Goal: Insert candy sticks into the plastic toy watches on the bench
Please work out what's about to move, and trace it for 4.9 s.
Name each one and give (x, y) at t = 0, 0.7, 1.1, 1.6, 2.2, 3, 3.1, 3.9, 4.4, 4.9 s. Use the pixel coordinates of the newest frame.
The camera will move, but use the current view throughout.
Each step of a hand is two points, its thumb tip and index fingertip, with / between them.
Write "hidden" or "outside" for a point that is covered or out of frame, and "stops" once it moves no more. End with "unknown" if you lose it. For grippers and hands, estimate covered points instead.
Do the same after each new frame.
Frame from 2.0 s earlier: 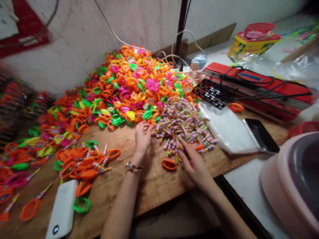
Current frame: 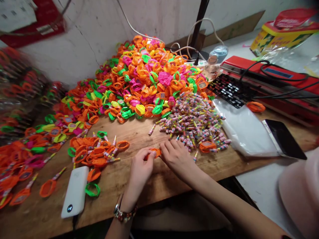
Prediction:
orange toy watch: (155, 153) (120, 158) (101, 161) (101, 161) hidden hidden hidden hidden hidden hidden
orange toy watch: (178, 159) (178, 159) (179, 157) (172, 154) (166, 163) (118, 175) (113, 177) stops
wrapped candy stick: (152, 129) (150, 130) (179, 119) (181, 149) (171, 156) (130, 166) (125, 167) stops
green toy watch: hidden hidden hidden hidden hidden hidden hidden (159, 118) (195, 135) (199, 140)
wrapped candy stick: hidden hidden hidden hidden hidden hidden hidden (218, 142) (230, 138) (209, 144)
orange toy watch: (207, 147) (207, 147) (207, 147) (207, 147) (207, 147) (202, 145) (202, 146) (204, 140) stops
left hand: (154, 152)/(157, 155) (126, 147)/(121, 142) (178, 160)/(179, 156) (165, 154)/(175, 144) (163, 160)/(173, 150) (133, 141)/(124, 133) (152, 132)/(147, 124) (160, 123)/(159, 122) (193, 138)/(181, 127) (193, 147)/(195, 132)
right hand: (163, 150)/(162, 148) (151, 133)/(147, 132) (180, 123)/(174, 121) (182, 155)/(176, 146) (176, 161)/(171, 153) (202, 143)/(199, 137) (207, 145)/(201, 142) (216, 145)/(211, 142) (225, 142)/(226, 131) (203, 148)/(202, 138)

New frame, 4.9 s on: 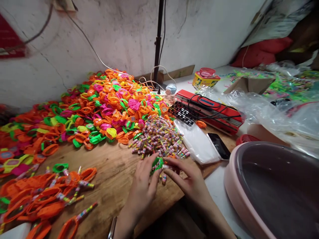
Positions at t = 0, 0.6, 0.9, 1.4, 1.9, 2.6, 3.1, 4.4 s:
green toy watch: (158, 163) (153, 165) (152, 168) (123, 186) (69, 216) stops
wrapped candy stick: (166, 166) (162, 164) (159, 167) (135, 180) (87, 202) stops
orange toy watch: (171, 160) (171, 160) (171, 160) (171, 160) (175, 162) (156, 165) (158, 166) (148, 180)
wrapped candy stick: hidden hidden hidden hidden hidden (182, 156) (164, 161) (156, 175)
left hand: (159, 169)/(159, 155) (154, 170)/(156, 154) (154, 173)/(154, 155) (125, 185)/(124, 184) (174, 166)/(175, 159) (157, 164)/(154, 158) (151, 159)/(156, 157) (147, 167)/(150, 170)
right hand: (166, 170)/(164, 160) (168, 169)/(160, 158) (159, 172)/(157, 161) (155, 181)/(155, 171) (177, 166)/(171, 161) (185, 153)/(182, 150) (165, 164)/(162, 158) (159, 181)/(151, 170)

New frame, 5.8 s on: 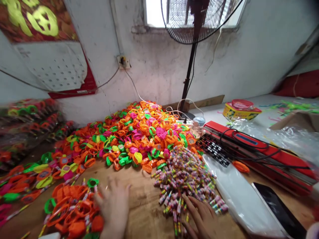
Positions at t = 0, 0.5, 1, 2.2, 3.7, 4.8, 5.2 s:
orange toy watch: hidden hidden hidden hidden (199, 191) (206, 194) (195, 200)
left hand: (128, 178)/(121, 175) (146, 112)/(144, 110) (157, 130)/(156, 128) (158, 189)/(163, 183) (189, 185)/(185, 177) (189, 189)/(186, 187) (188, 198)/(179, 188)
right hand: (186, 214)/(183, 194) (188, 147)/(189, 139) (173, 129)/(171, 128) (215, 230)/(217, 212) (203, 203)/(209, 188) (225, 186)/(222, 176) (228, 198)/(228, 190)

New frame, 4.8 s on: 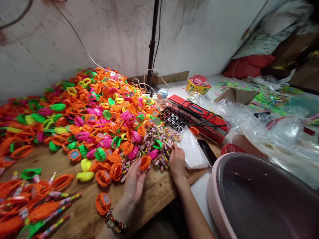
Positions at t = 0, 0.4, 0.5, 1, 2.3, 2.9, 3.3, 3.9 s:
orange toy watch: (145, 163) (130, 171) (127, 173) (124, 179) (124, 194) (120, 197) stops
wrapped candy stick: hidden hidden (176, 161) (159, 167) hidden (137, 194) stops
orange toy watch: hidden hidden hidden hidden hidden (111, 162) (133, 170) (136, 169)
left hand: (143, 161)/(141, 159) (138, 169)/(135, 161) (138, 170)/(134, 163) (140, 171)/(138, 159) (138, 186)/(138, 179) (121, 167)/(118, 160) (126, 170)/(130, 164) (133, 172)/(135, 163)
right hand: (174, 151)/(173, 143) (175, 159)/(176, 153) (175, 161)/(176, 158) (164, 166)/(162, 160) (139, 190)/(143, 191) (163, 164)/(162, 159) (147, 173)/(143, 166) (148, 178)/(144, 168)

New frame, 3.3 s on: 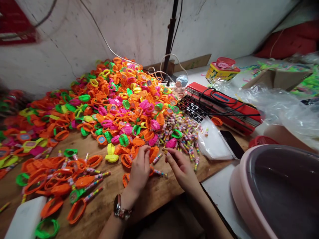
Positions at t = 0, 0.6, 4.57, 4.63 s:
orange toy watch: (153, 154) (156, 153) (113, 180) (113, 180)
wrapped candy stick: (165, 152) (169, 156) (105, 170) (105, 170)
orange toy watch: (126, 180) (126, 180) (141, 180) (139, 177)
left hand: (148, 152)/(151, 148) (155, 155)/(155, 147) (139, 171)/(136, 161) (143, 178)/(138, 168)

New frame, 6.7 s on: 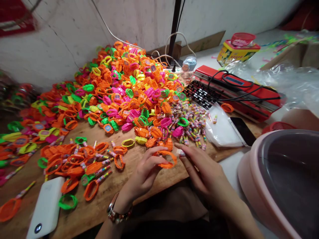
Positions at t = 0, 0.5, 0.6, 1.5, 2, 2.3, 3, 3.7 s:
orange toy watch: (166, 159) (167, 163) (166, 165) (164, 171) (161, 171) hidden hidden hidden
wrapped candy stick: (180, 153) (178, 159) (177, 161) (172, 168) (170, 172) hidden hidden hidden
orange toy watch: hidden hidden hidden hidden hidden hidden (153, 142) (157, 149)
wrapped candy stick: hidden hidden hidden hidden hidden (187, 143) (188, 137) (179, 146)
left hand: (160, 165)/(170, 164) (156, 168)/(166, 167) (157, 171)/(166, 168) (156, 177)/(165, 175) (153, 175)/(161, 173) (117, 161)/(122, 152) (158, 146)/(152, 138) (161, 151)/(153, 144)
right hand: (183, 160)/(175, 147) (174, 166)/(170, 158) (171, 170)/(172, 164) (167, 174)/(171, 174) (164, 172)/(169, 177) (184, 149)/(179, 141) (188, 143)/(184, 135) (176, 150)/(176, 148)

